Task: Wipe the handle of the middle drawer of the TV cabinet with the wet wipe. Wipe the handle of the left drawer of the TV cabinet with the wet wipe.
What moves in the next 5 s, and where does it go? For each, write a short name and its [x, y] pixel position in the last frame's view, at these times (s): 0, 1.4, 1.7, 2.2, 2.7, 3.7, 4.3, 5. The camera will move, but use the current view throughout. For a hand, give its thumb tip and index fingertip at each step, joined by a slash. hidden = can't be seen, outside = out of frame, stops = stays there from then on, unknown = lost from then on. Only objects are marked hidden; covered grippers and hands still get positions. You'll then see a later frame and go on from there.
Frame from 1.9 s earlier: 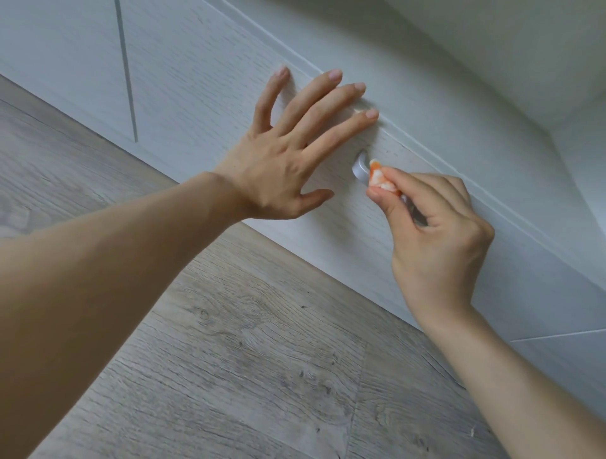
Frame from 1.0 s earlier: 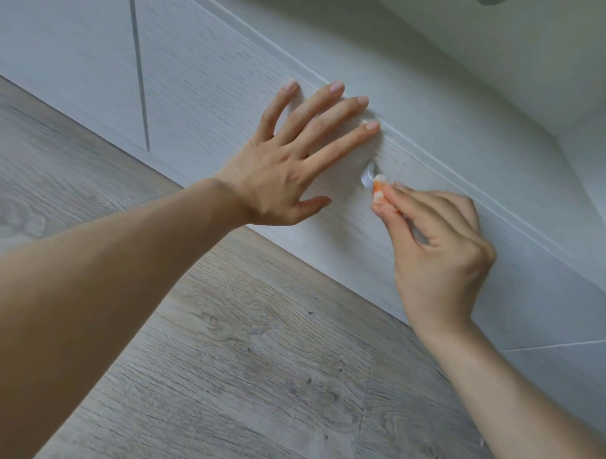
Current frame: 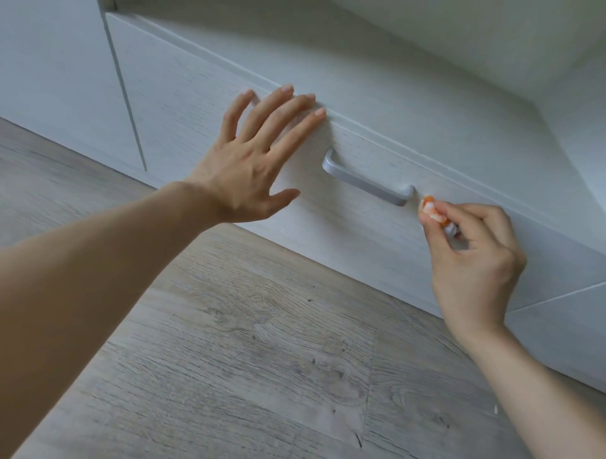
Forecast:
orange-stained white wet wipe: [435, 213] hidden hidden hidden hidden outside outside outside

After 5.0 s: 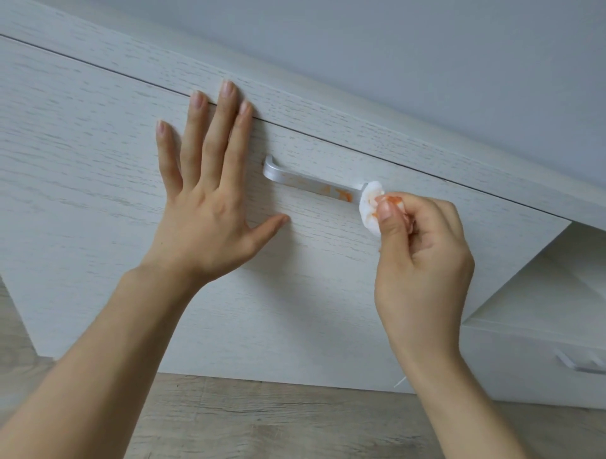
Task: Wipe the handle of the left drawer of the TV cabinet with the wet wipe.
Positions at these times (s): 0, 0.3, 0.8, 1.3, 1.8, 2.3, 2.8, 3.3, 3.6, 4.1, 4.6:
orange-stained white wet wipe: [377, 207] [371, 206] [373, 194] [375, 198] [337, 200] [354, 194] [364, 199] [355, 198] [343, 197] [339, 195] [354, 193]
right hand: [384, 200]/[371, 206] [376, 188]/[380, 184] [381, 199]/[382, 181] [366, 196]/[371, 184] [342, 197]/[346, 187] [355, 194]/[361, 184] [370, 194]/[371, 185] [364, 195]/[362, 187] [352, 198]/[352, 188] [351, 194]/[351, 185] [359, 185]/[359, 174]

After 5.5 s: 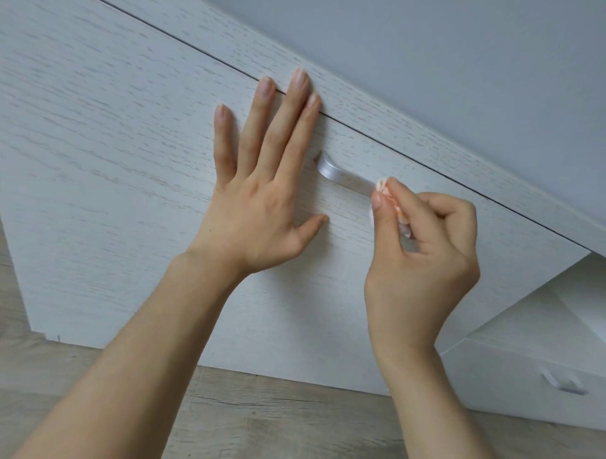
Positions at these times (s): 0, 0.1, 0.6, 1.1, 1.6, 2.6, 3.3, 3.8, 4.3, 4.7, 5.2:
orange-stained white wet wipe: [389, 200] [387, 200] [396, 202] [364, 183] [378, 192] [348, 182] [346, 179] [317, 166] [308, 157] [361, 185] [414, 214]
left hand: [328, 202]/[295, 91] [328, 202]/[295, 91] [331, 201]/[294, 90] [329, 202]/[295, 90] [325, 205]/[296, 92] [326, 202]/[295, 92] [292, 196]/[267, 88] [281, 197]/[257, 86] [292, 196]/[271, 87] [291, 198]/[271, 87] [298, 210]/[310, 95]
right hand: [385, 197]/[393, 183] [392, 194]/[394, 185] [400, 198]/[396, 185] [374, 183]/[373, 172] [386, 200]/[388, 189] [355, 185]/[354, 179] [351, 178]/[352, 172] [331, 171]/[330, 167] [323, 161]/[319, 156] [373, 188]/[371, 180] [428, 202]/[425, 187]

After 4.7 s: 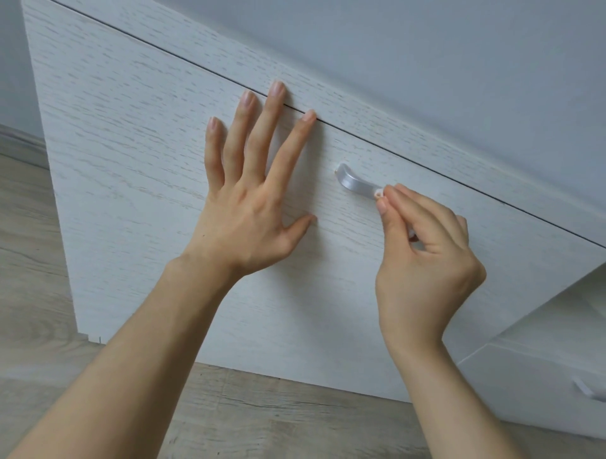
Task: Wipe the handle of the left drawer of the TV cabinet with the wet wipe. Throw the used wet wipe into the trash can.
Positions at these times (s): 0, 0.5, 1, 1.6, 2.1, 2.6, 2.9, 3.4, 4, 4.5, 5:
orange-stained white wet wipe: [380, 194] [431, 220] [450, 196] outside hidden hidden hidden hidden outside outside outside
left hand: [313, 207]/[295, 109] [321, 218]/[331, 115] [335, 223]/[352, 108] outside unknown
right hand: [391, 197]/[389, 189] [444, 208]/[441, 194] [436, 185]/[436, 174] outside unknown

